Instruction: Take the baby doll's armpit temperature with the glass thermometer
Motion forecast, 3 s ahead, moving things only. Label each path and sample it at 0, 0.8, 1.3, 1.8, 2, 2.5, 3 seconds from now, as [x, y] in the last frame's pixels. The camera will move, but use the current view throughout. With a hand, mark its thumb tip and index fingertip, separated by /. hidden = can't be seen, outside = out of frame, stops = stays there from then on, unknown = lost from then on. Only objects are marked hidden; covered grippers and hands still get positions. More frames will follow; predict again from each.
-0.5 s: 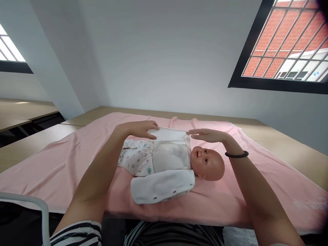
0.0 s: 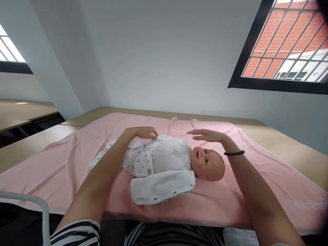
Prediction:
glass thermometer with blue end: hidden hidden [180, 139] [184, 108] [185, 105] [185, 108] [185, 108]
left hand: [158, 140]/[158, 138] [167, 142]/[173, 146] [168, 138]/[171, 136] [164, 113]/[164, 106] [164, 112]/[162, 104] [159, 108]/[156, 109] [162, 110]/[159, 110]
right hand: [194, 140]/[187, 134] [186, 145]/[183, 148] [188, 135]/[189, 137] [203, 109]/[201, 107] [206, 108]/[205, 104] [215, 107]/[211, 107] [212, 107]/[208, 106]

